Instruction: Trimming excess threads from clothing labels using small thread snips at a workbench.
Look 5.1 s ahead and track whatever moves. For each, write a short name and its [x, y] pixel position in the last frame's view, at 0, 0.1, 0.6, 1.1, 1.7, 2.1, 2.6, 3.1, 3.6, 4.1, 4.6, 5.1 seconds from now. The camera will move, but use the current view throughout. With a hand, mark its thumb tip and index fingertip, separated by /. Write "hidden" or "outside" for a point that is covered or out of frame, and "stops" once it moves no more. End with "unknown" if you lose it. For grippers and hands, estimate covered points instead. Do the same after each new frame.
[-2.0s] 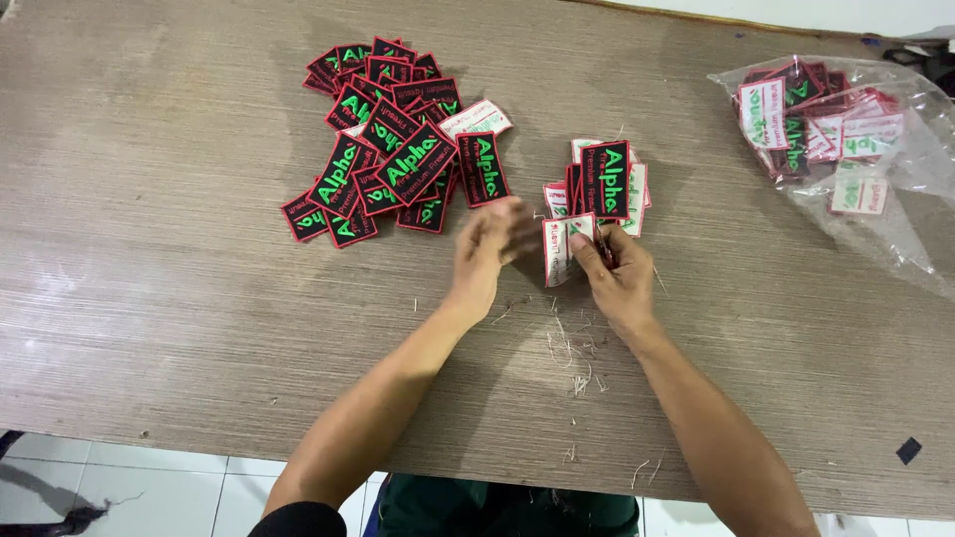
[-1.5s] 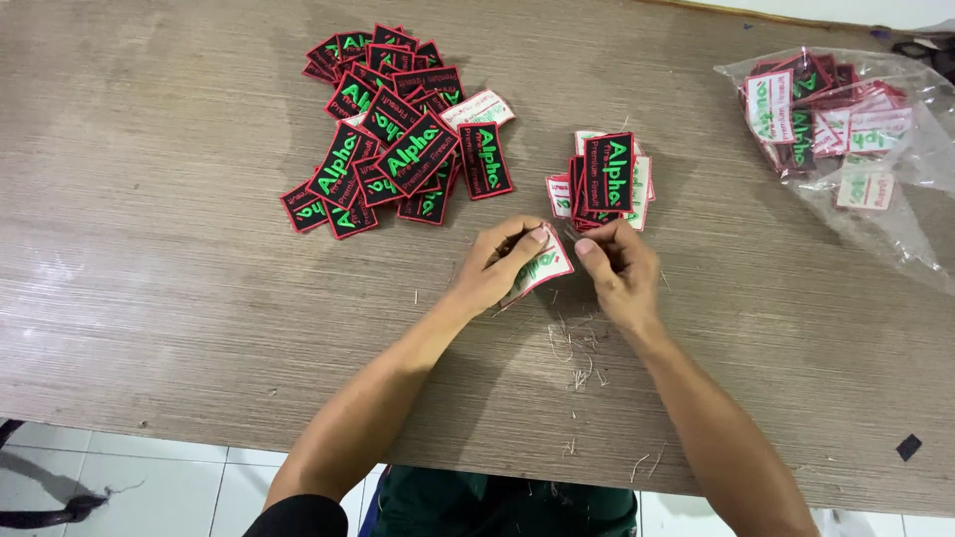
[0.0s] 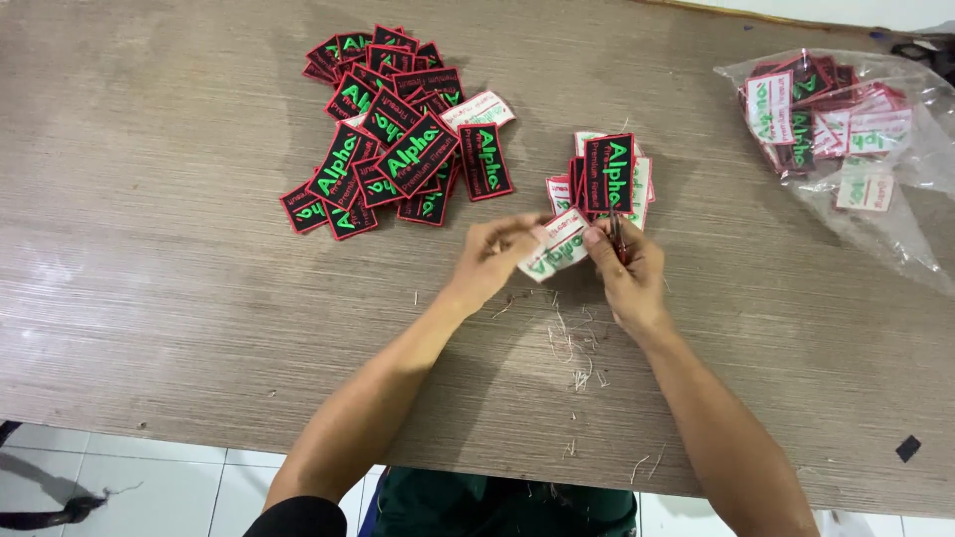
white-backed Alpha label with red border: [555, 246] [554, 249] [546, 235] [544, 240] [545, 254] [547, 244] [545, 243] [547, 243] [555, 235] [584, 210] [569, 202] [544, 180]
small red-handled thread snips: [618, 240] [610, 243] [590, 225] [587, 229] [573, 231] [594, 232] [573, 249] [576, 249] [608, 249] [641, 238] [631, 237] [581, 234]
left hand: [546, 244]/[549, 221] [544, 242]/[547, 227] [539, 226]/[537, 205] [537, 229]/[535, 206] [541, 237]/[545, 223] [538, 226]/[534, 204] [537, 223]/[537, 196] [533, 218]/[534, 189] [533, 231]/[535, 216] [527, 218]/[522, 214] [544, 237]/[546, 224] [533, 219]/[529, 209]
right hand: [586, 228]/[585, 232] [587, 231]/[595, 226] [579, 227]/[595, 214] [577, 232]/[589, 214] [569, 234]/[581, 222] [582, 234]/[596, 222] [565, 251]/[581, 241] [568, 248]/[583, 243] [569, 233]/[573, 246] [606, 213]/[604, 226] [604, 219]/[611, 214] [569, 237]/[590, 226]

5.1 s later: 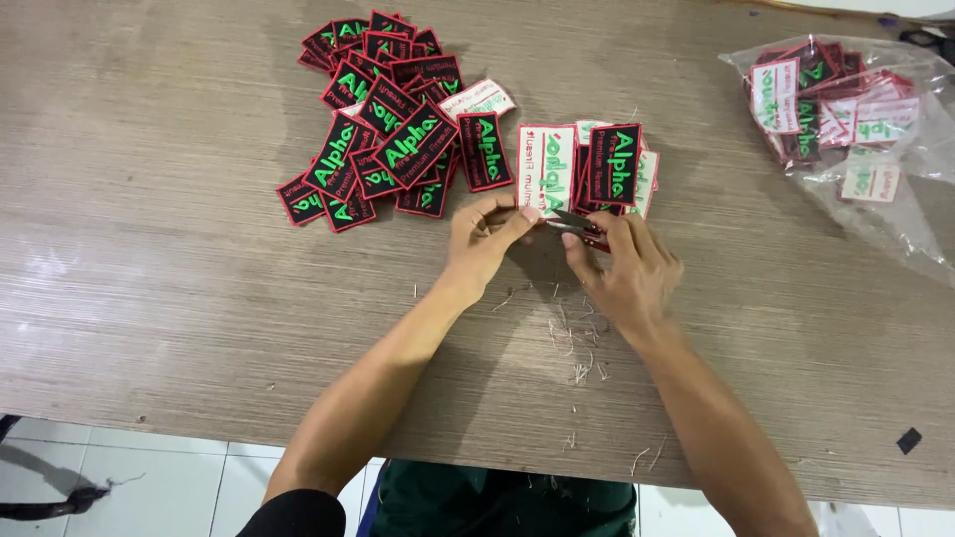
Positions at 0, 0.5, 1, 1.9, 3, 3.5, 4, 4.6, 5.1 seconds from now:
white-backed Alpha label with red border: [546, 173] [550, 174] [554, 176] [595, 189] [551, 260] [547, 267] [542, 262] [576, 208] [568, 229]
small red-handled thread snips: [583, 228] [587, 227] [582, 231] [624, 237] [614, 244] [612, 248] [612, 238] [648, 209] [596, 237]
left hand: [535, 212]/[530, 202] [534, 212]/[530, 204] [542, 214]/[536, 207] [517, 196]/[523, 189] [554, 233]/[558, 226] [556, 236]/[556, 228] [555, 238]/[555, 226] [553, 231]/[549, 212] [542, 222]/[542, 191]
right hand: [572, 231]/[593, 220] [576, 230]/[597, 223] [574, 232]/[589, 229] [600, 223]/[603, 241] [589, 229]/[576, 237] [577, 232]/[568, 250] [581, 235]/[583, 230] [613, 201]/[614, 208] [578, 238]/[602, 222]

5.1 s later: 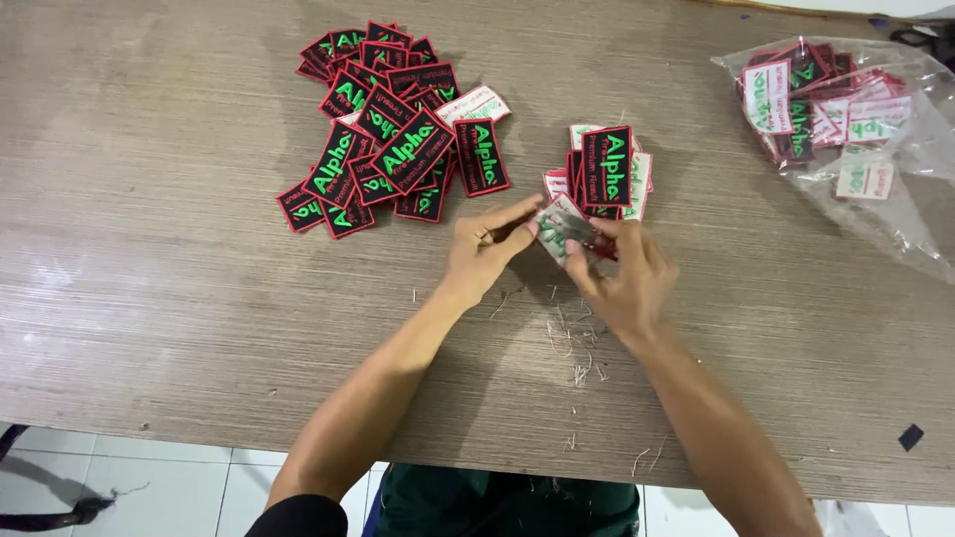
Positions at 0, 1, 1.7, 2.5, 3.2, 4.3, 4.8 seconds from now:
white-backed Alpha label with red border: [564, 231] [556, 247] [555, 242] [559, 247] [539, 253] [544, 266] [529, 241]
small red-handled thread snips: [592, 239] [599, 234] [607, 234] [605, 241] [612, 244] [604, 244] [594, 248]
left hand: [538, 224]/[538, 194] [532, 217]/[520, 160] [537, 219]/[524, 169] [544, 226]/[540, 204] [536, 226]/[538, 217] [547, 234]/[547, 224] [559, 249]/[545, 203]
right hand: [574, 240]/[597, 223] [588, 234]/[606, 223] [594, 228]/[606, 225] [576, 236]/[581, 227] [612, 212]/[586, 226] [572, 240]/[573, 238] [563, 240]/[561, 242]

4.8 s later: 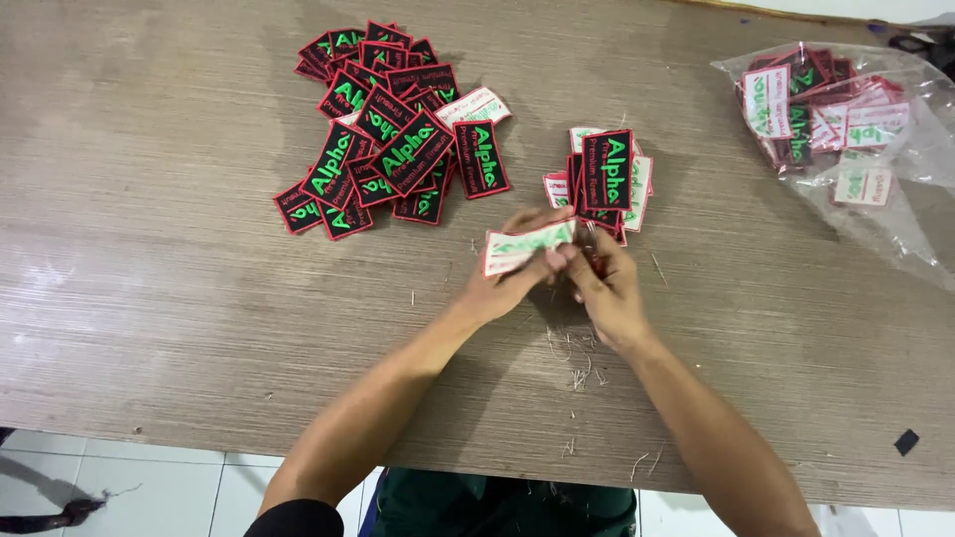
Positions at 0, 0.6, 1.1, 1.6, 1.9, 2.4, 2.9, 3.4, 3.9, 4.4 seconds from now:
white-backed Alpha label with red border: [530, 246] [515, 234] [513, 234] [513, 233] [513, 233] [515, 236] [515, 237] [522, 242] [534, 239] [520, 246]
small red-handled thread snips: [595, 254] [614, 251] [616, 252] [611, 252] [600, 244] [601, 248] [601, 249] [608, 254] [608, 250] [605, 261]
left hand: [560, 254]/[547, 208] [546, 238]/[533, 227] [541, 244]/[530, 225] [544, 240]/[531, 220] [541, 245]/[525, 227] [548, 249]/[537, 229] [548, 250]/[540, 233] [544, 263]/[539, 245] [537, 228]/[529, 232] [534, 226]/[527, 226]
right hand: [565, 245]/[562, 247] [583, 234]/[581, 249] [589, 230]/[587, 252] [583, 233]/[586, 248] [584, 233]/[588, 245] [578, 239]/[584, 249] [581, 239]/[580, 255] [571, 253]/[578, 234] [570, 239]/[569, 242] [585, 252]/[572, 252]

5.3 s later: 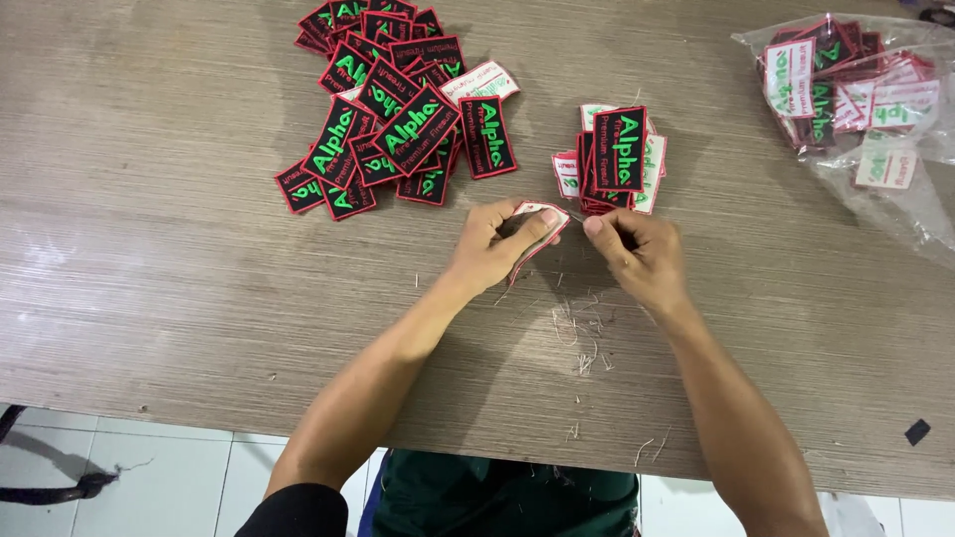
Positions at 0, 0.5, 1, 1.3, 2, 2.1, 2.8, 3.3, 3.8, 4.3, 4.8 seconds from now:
white-backed Alpha label with red border: [536, 234] [537, 235] [537, 232] [535, 233] [536, 232] [536, 231] [546, 237] [550, 259] [550, 258] [565, 230] [609, 193]
small red-handled thread snips: [618, 236] [617, 236] [620, 233] [615, 235] [616, 234] [618, 232] [622, 233] [611, 248] [614, 245] [625, 222] [674, 194]
left hand: [555, 216]/[557, 220] [555, 217]/[557, 224] [555, 216]/[554, 226] [555, 216]/[555, 225] [554, 218]/[556, 226] [552, 217]/[554, 225] [555, 223]/[561, 239] [554, 231]/[536, 268] [558, 232]/[534, 267] [579, 269]/[574, 257] [548, 210]/[557, 207]
right hand: [591, 217]/[591, 243] [593, 218]/[595, 242] [596, 216]/[596, 241] [590, 219]/[592, 236] [592, 218]/[594, 236] [595, 214]/[594, 234] [603, 210]/[595, 231] [580, 229]/[571, 250] [586, 224]/[579, 245] [600, 212]/[602, 222] [655, 182]/[653, 204]

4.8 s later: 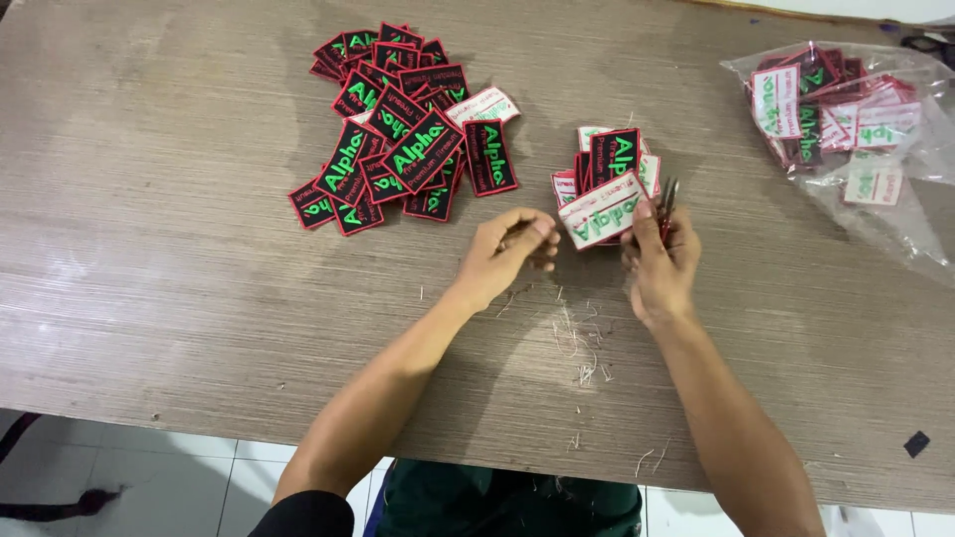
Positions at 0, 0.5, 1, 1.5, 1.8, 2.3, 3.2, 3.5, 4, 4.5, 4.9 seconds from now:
white-backed Alpha label with red border: [604, 210] [576, 217] [573, 216] [562, 228] [554, 256] [557, 261] [560, 262] [555, 243] [553, 220] [553, 210] [419, 150]
small red-handled thread snips: [666, 212] [635, 218] [633, 219] [651, 242] [591, 247] [596, 254] [615, 237] [615, 242] [623, 232] [622, 226] [657, 227]
left hand: [546, 227]/[555, 224] [536, 215]/[530, 201] [518, 200]/[520, 187] [530, 212]/[523, 199] [544, 227]/[549, 217] [553, 234]/[552, 222] [549, 232]/[549, 222] [535, 215]/[537, 207] [544, 222]/[542, 225] [540, 219]/[533, 213] [496, 193]/[504, 193]
right hand: [647, 200]/[646, 220] [615, 209]/[614, 223] [611, 211]/[607, 222] [650, 225]/[641, 212] [576, 244]/[596, 239] [577, 244]/[589, 242] [599, 234]/[612, 233] [587, 235]/[592, 243] [587, 237]/[589, 238] [576, 229]/[595, 226] [642, 208]/[618, 224]

